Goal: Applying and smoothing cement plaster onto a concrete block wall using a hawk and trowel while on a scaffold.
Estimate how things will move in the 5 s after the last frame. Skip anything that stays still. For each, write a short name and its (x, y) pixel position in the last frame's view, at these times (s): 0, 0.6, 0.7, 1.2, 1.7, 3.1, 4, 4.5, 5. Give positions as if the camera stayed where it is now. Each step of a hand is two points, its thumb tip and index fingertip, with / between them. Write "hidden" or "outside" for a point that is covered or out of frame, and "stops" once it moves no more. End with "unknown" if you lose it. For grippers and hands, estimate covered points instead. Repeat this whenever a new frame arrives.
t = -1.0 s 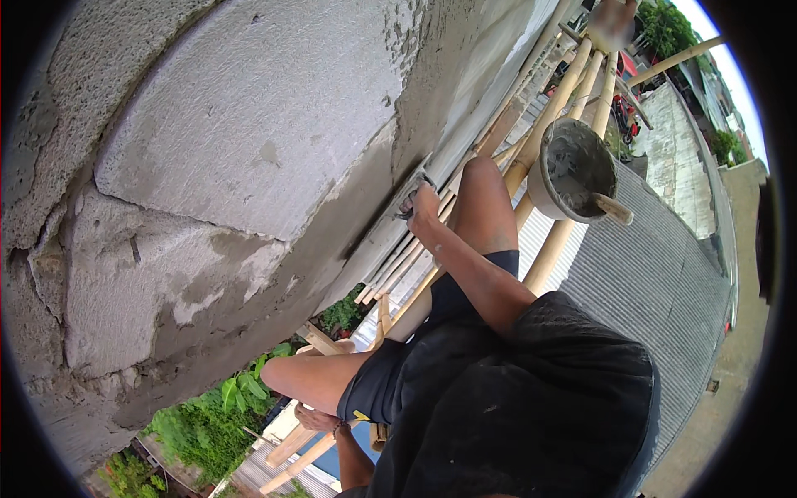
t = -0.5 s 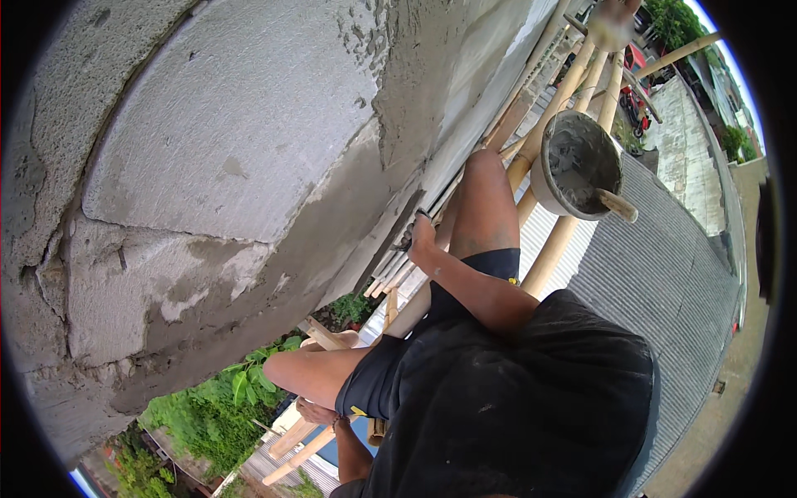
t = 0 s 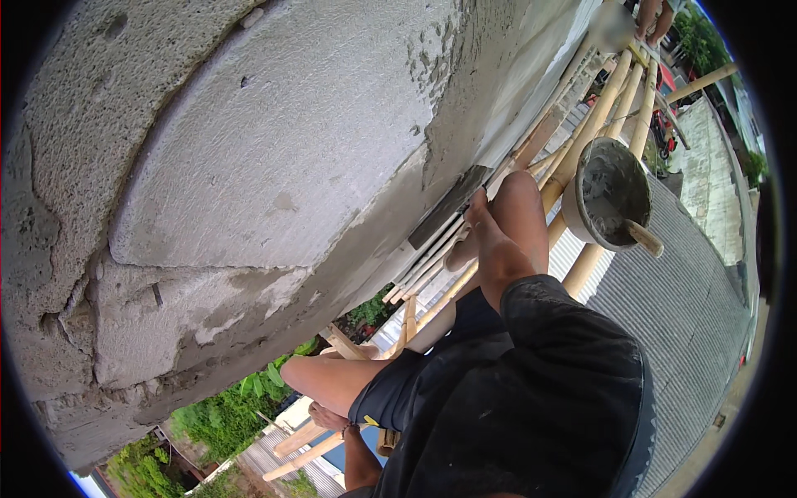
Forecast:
rectangular plastering trowel: (450, 209) (455, 196) (456, 186) (476, 81) (469, 251) (450, 263) (405, 244) (338, 200) (426, 276)
right hand: (468, 184)/(462, 185) (480, 166)/(482, 172) (484, 156)/(488, 163) (530, 53)/(553, 72) (510, 194)/(487, 189) (536, 166)/(496, 154) (436, 212)/(433, 214) (443, 97)/(453, 120) (454, 228)/(440, 226)

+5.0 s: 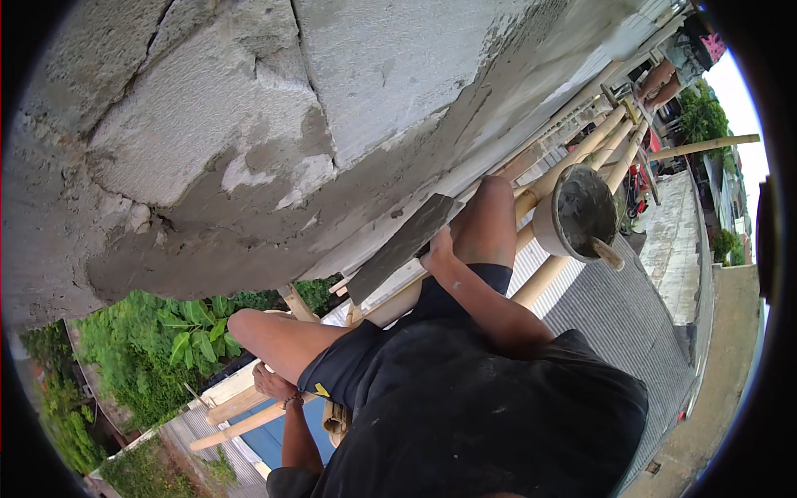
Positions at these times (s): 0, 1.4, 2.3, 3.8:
rectangular plastering trowel: (401, 248) (472, 204) (435, 179) (408, 215)
right hand: (437, 207)/(423, 204) (539, 141)/(513, 125) (458, 161)/(454, 166) (442, 198)/(433, 193)

